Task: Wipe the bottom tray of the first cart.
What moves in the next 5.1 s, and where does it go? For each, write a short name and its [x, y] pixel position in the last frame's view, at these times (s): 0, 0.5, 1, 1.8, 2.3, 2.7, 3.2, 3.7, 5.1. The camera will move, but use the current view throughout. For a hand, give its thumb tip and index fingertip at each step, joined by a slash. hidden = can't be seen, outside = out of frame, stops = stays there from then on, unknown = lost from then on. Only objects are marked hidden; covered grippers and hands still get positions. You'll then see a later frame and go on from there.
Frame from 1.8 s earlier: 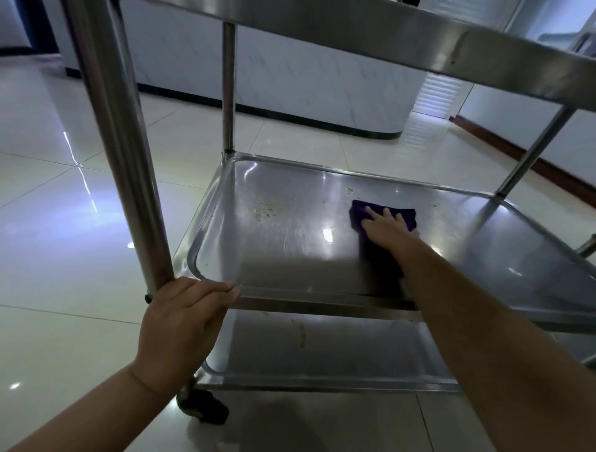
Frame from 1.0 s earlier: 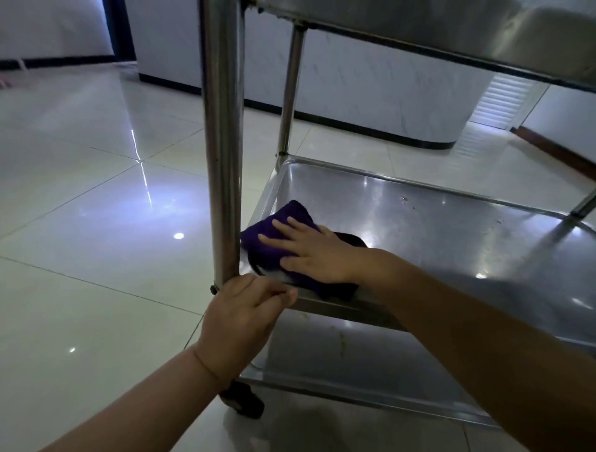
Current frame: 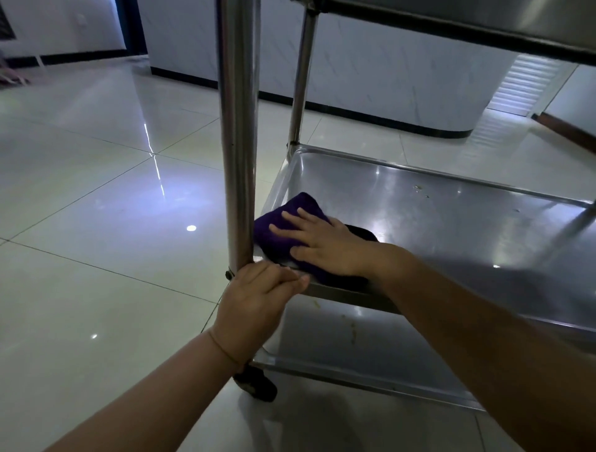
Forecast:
purple cleaning cloth: [307, 239] [457, 274] [392, 249] [448, 243] [366, 225] [314, 198] [446, 219] [536, 261] [547, 317]
left hand: [297, 279]/[301, 273] [296, 283]/[300, 266] [288, 286]/[302, 268] [274, 306]/[299, 271] [308, 287]/[309, 266] [310, 283]/[300, 261] [334, 281]/[313, 257] [345, 288]/[321, 263] [342, 297]/[315, 269]
right hand: [289, 246]/[269, 224] [441, 276]/[422, 247] [367, 245]/[360, 222] [431, 232]/[425, 229] [344, 216]/[345, 199] [300, 194]/[295, 179] [437, 211]/[429, 197] [508, 251]/[506, 237] [525, 304]/[509, 283]

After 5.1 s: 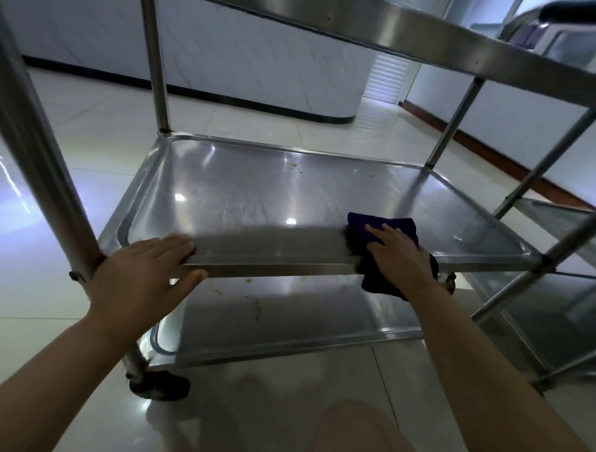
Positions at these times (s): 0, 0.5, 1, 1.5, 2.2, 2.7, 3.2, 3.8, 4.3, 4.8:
purple cleaning cloth: [386, 250] [169, 261] [308, 253] [453, 254] [514, 253] [468, 218] [435, 216] [409, 211] [388, 207] [321, 212]
left hand: [209, 264]/[188, 247] [82, 300]/[91, 276] [221, 272]/[232, 261] [391, 272]/[391, 261] [465, 243]/[418, 219] [418, 248]/[384, 248] [439, 249]/[408, 228] [336, 249]/[316, 225] [334, 252]/[307, 217] [283, 247]/[248, 225]
right hand: [371, 243]/[362, 230] [156, 303]/[135, 238] [306, 280]/[296, 246] [443, 273]/[444, 247] [515, 253]/[500, 232] [467, 216]/[454, 201] [419, 216]/[413, 196] [400, 211]/[389, 195] [373, 207]/[367, 187] [313, 216]/[299, 196]

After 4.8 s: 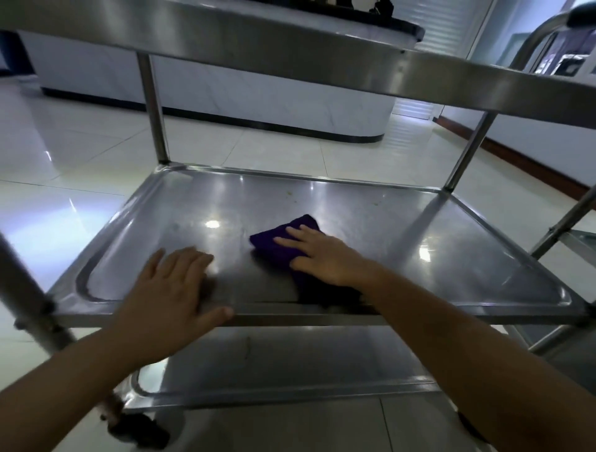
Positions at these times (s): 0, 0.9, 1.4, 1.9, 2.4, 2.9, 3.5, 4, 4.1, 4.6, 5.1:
purple cleaning cloth: [300, 254] [197, 260] [268, 224] [182, 219] [108, 262] [202, 293] [383, 301] [521, 304] [534, 308] [534, 305] outside
left hand: [234, 304]/[209, 271] [123, 340]/[120, 317] [96, 352]/[116, 308] [94, 332]/[102, 301] [66, 318]/[71, 312] [78, 318]/[68, 314] [311, 330]/[308, 291] [335, 337]/[355, 305] [335, 336]/[354, 306] [364, 331]/[380, 309] [494, 349]/[510, 315]
right hand: [289, 260]/[277, 236] [167, 275]/[164, 243] [246, 222]/[253, 204] [153, 220]/[156, 197] [80, 281]/[63, 255] [186, 305]/[163, 285] [372, 313]/[354, 292] [519, 307]/[504, 289] [530, 306]/[517, 290] [534, 307]/[529, 295] outside

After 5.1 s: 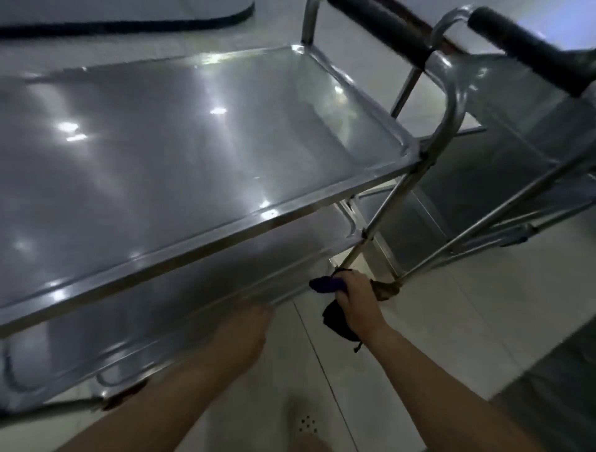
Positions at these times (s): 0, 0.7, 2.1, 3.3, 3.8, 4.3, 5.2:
purple cleaning cloth: [337, 303] hidden hidden outside outside outside [240, 77]

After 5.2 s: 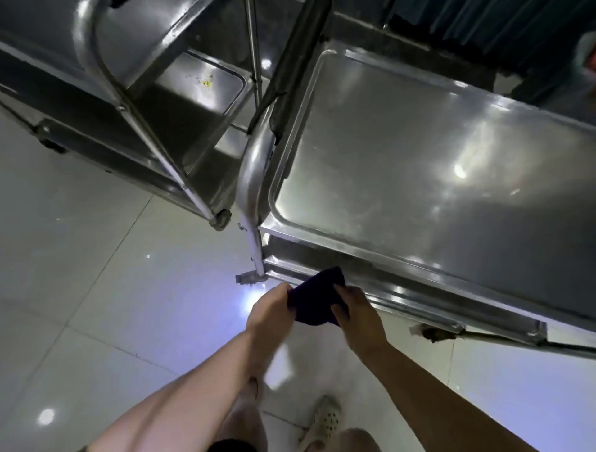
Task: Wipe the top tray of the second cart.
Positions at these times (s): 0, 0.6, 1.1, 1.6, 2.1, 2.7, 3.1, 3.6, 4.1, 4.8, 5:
purple cleaning cloth: [317, 297] [299, 258] [305, 230] [328, 205] [296, 241] [366, 233] [369, 242] [357, 255] [427, 265] [403, 288] [446, 300]
left hand: [293, 301]/[293, 294] [276, 286]/[278, 269] [268, 274]/[272, 269] [267, 273]/[275, 268] [271, 268]/[277, 263] [273, 267]/[276, 268] [297, 275]/[303, 269] [297, 274]/[303, 273] [324, 287]/[329, 282] [311, 294]/[322, 284] [317, 299]/[327, 286]
right hand: [335, 300]/[334, 277] [283, 264]/[282, 244] [292, 230]/[290, 213] [313, 201]/[316, 185] [282, 244]/[276, 227] [353, 227]/[356, 211] [355, 235]/[359, 219] [345, 254]/[342, 237] [414, 256]/[421, 241] [391, 285]/[387, 267] [434, 296]/[434, 279]

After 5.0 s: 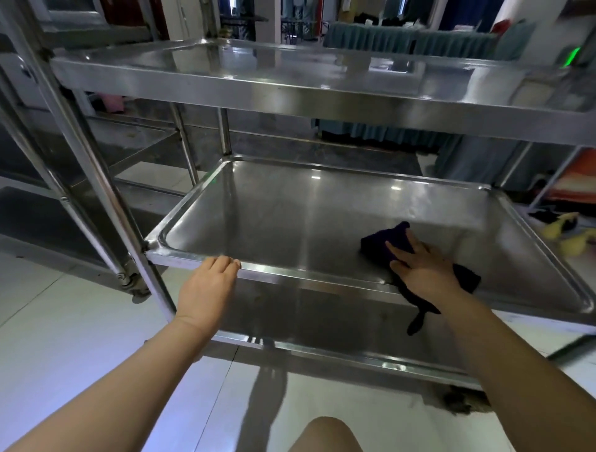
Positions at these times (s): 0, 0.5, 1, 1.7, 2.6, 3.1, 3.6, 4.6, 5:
purple cleaning cloth: [413, 263] [306, 267] [489, 298] [385, 251] [312, 224] [469, 246] [381, 249] [409, 279] [534, 280]
left hand: [220, 302]/[231, 272] [230, 321]/[248, 286] [303, 256]/[282, 256] [323, 255]/[319, 232] [309, 256]/[308, 262] [313, 254]/[303, 259] [298, 244]/[290, 249] [362, 253]/[364, 247] [369, 256]/[359, 260]
right hand: [391, 259]/[385, 240] [280, 268]/[275, 253] [468, 287]/[452, 277] [366, 242]/[362, 227] [293, 219]/[285, 207] [452, 228]/[452, 219] [359, 244]/[352, 227] [388, 266]/[378, 247] [512, 263]/[515, 249]

